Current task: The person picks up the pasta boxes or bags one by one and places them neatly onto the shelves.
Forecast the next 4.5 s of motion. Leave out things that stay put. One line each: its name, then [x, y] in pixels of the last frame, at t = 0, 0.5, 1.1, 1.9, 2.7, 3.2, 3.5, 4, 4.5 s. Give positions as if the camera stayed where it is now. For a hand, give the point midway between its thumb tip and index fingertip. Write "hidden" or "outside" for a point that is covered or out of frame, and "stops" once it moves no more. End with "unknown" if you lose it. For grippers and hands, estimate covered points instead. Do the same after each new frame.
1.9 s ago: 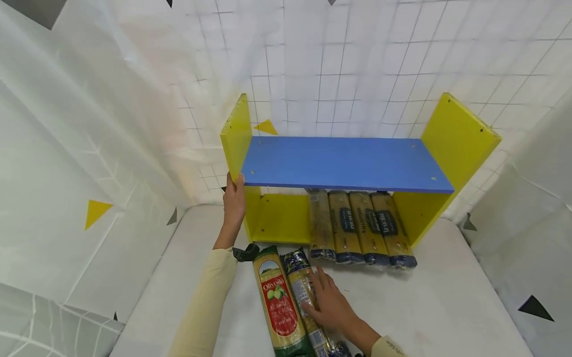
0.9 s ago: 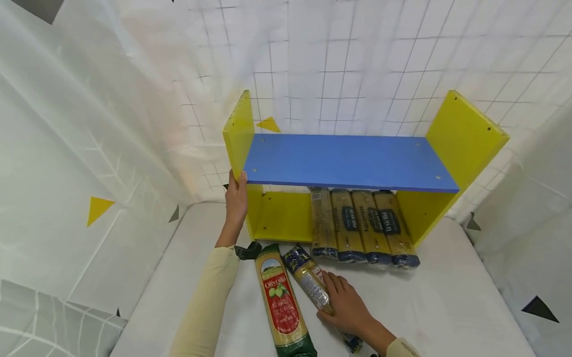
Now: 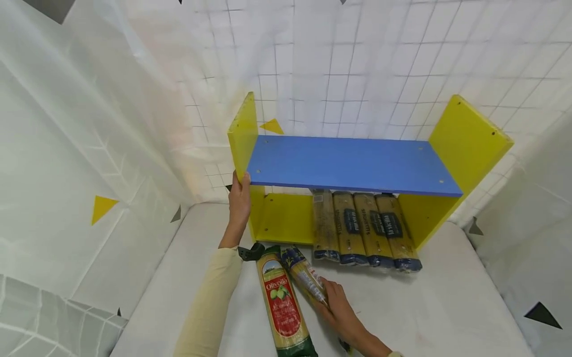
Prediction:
clear spaghetti bag with dark blue ends: [317, 294] [311, 273] [307, 273] [307, 277] [303, 253] [301, 243] [301, 244] [299, 229] [301, 223]
right hand: [323, 289] [321, 271] [316, 271] [322, 318] [303, 284] [299, 278] [302, 277] [301, 262] [302, 254]

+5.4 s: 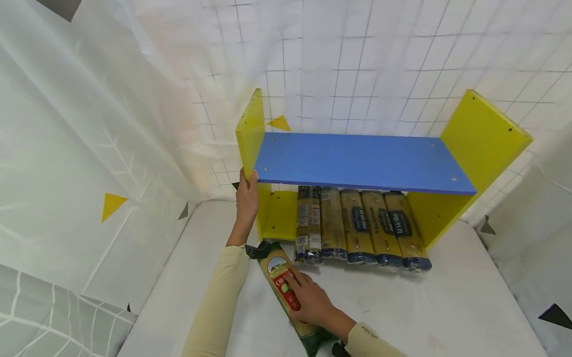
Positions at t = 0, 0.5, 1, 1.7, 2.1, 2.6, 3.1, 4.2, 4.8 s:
green and red spaghetti bag: [292, 296] [290, 293] [293, 291] [294, 274] [298, 243] [299, 236] [297, 241] [294, 244] [282, 227]
right hand: [292, 293] [298, 296] [301, 292] [304, 274] [306, 245] [307, 235] [304, 242] [306, 277] [282, 258]

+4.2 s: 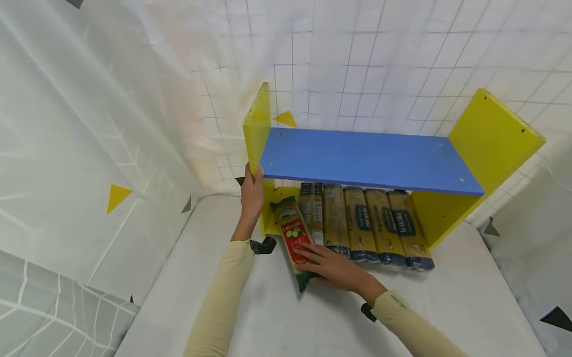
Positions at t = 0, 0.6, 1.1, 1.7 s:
green and red spaghetti bag: [298, 241] [286, 223] [285, 223] [285, 217]
right hand: [309, 274] [285, 255] [286, 273] [290, 258]

